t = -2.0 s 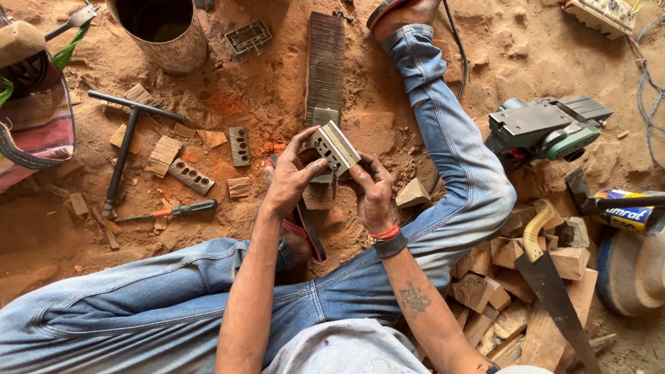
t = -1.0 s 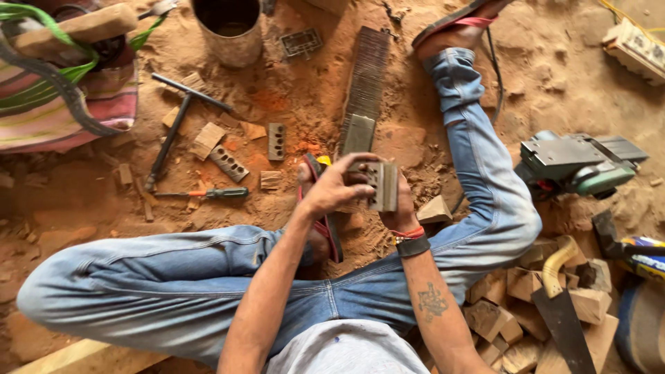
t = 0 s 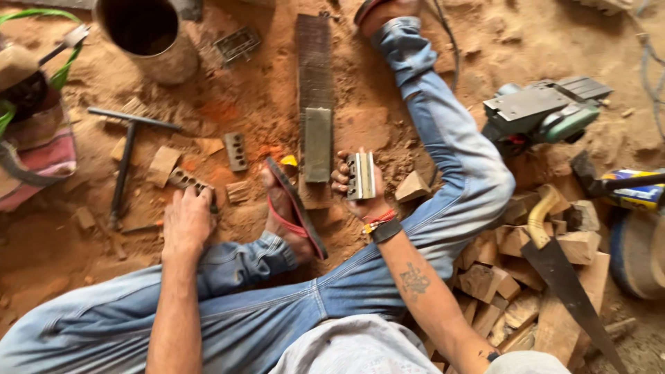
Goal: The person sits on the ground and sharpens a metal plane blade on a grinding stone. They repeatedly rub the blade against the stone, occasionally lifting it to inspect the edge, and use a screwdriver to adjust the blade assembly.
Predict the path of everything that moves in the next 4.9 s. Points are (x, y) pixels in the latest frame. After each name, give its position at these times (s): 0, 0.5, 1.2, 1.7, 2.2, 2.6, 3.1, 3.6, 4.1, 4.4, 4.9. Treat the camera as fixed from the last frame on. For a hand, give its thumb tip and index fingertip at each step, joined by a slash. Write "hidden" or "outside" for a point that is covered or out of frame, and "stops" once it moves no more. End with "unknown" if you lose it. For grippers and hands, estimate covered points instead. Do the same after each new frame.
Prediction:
metal plane blade with slotted plate: (355, 176) (350, 176) (351, 176) (351, 176) (344, 183) (339, 190) (349, 185) (354, 181) (351, 182) (352, 184) (345, 188)
metal blade-setting holder: (367, 175) (361, 175) (362, 176) (362, 176) (352, 179) (347, 186) (359, 183) (365, 178) (361, 179) (361, 182) (353, 185)
green and orange screwdriver: (161, 223) (201, 177) (281, 192) (288, 194) (304, 216) (315, 230) (318, 237) (308, 204) (314, 198) (311, 198) (305, 220)
left hand: (209, 215)/(207, 197) (143, 181)/(130, 168) (223, 193)/(220, 180) (234, 197)/(232, 183) (273, 237)/(285, 214) (299, 253)/(305, 226) (302, 239)/(315, 253) (301, 220)/(301, 201) (302, 222)/(307, 197) (289, 229)/(305, 196) (289, 220)/(310, 224)
right hand: (366, 150)/(343, 155) (359, 151)/(339, 156) (358, 149)/(340, 155) (358, 150)/(338, 156) (341, 154)/(322, 167) (330, 162)/(320, 183) (345, 151)/(330, 173) (358, 147)/(336, 164) (351, 150)/(333, 167) (348, 151)/(331, 173) (340, 154)/(322, 177)

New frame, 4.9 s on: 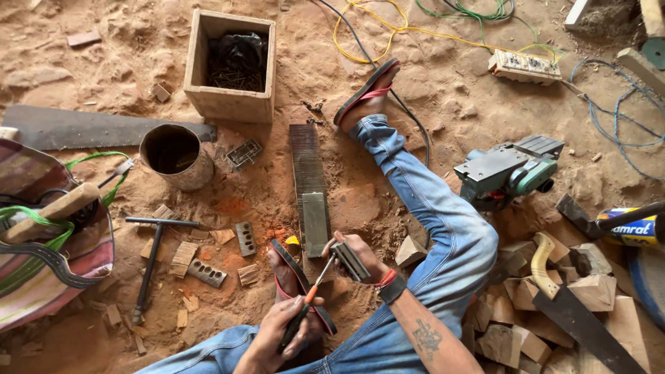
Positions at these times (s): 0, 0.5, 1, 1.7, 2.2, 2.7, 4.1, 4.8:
metal plane blade with slotted plate: (347, 263) (354, 247) (346, 249) (341, 261) (337, 262) (333, 259) (309, 245) (300, 249)
metal blade-setting holder: (354, 259) (360, 245) (352, 247) (349, 258) (344, 259) (368, 209) stops
green and orange screwdriver: (310, 297) (253, 244) (230, 256) stops
left hand: (297, 299)/(318, 302) (254, 257)/(252, 255) (302, 268)/(288, 241) (348, 289)/(325, 238) (347, 290)/(327, 239) (348, 283)/(321, 235) (328, 260)/(298, 224) (323, 256)/(296, 224)
right hand: (338, 231)/(325, 254) (357, 215)/(338, 229) (348, 218)/(333, 233) (343, 228)/(324, 237) (345, 228)/(319, 240) (365, 222)/(369, 192) (302, 224)/(316, 185) (329, 203)/(327, 194)

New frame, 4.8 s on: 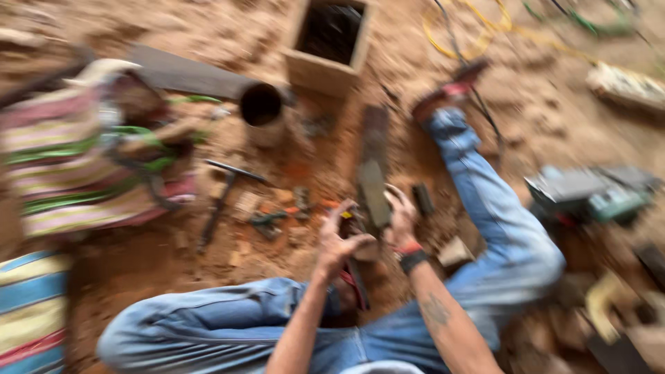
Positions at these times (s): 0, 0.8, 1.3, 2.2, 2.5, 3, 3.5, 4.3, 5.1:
metal plane blade with slotted plate: (351, 225) (373, 222) (364, 212) (366, 224) (367, 173) (369, 177) (369, 177) (369, 203) (369, 202)
grey-green rectangular sharpening stone: (374, 193) (387, 190) (403, 176) stops
left hand: (372, 238)/(352, 201) (373, 230)/(366, 187) (350, 225)/(360, 202) (359, 250)/(364, 224) (363, 192)/(368, 172) (364, 193)/(373, 167) (365, 194)/(372, 168) (366, 233)/(372, 202) (364, 229)/(370, 199)
right hand: (387, 189)/(386, 180) (395, 204)/(382, 205) (365, 235)/(373, 207) (370, 268)/(375, 221) (369, 218)/(375, 178) (367, 223)/(374, 193) (373, 218)/(377, 187) (375, 257)/(376, 224) (368, 247)/(377, 213)

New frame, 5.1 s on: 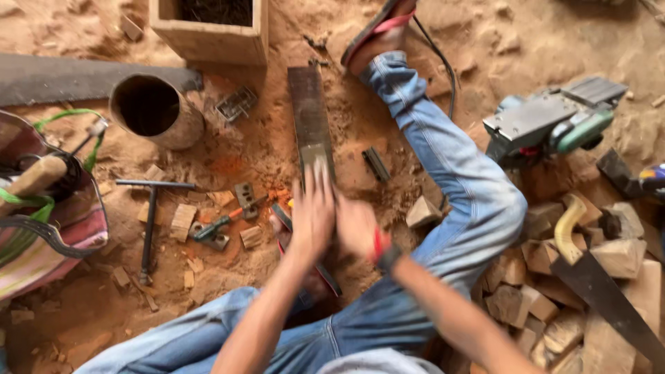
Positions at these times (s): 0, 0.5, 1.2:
metal plane blade with slotted plate: (321, 171) (322, 195) (316, 148)
left hand: (323, 202)/(321, 169) (329, 220)/(328, 188) (313, 174)/(319, 139)
right hand: (331, 218)/(333, 181) (337, 245)/(338, 205) (339, 196)/(338, 188)

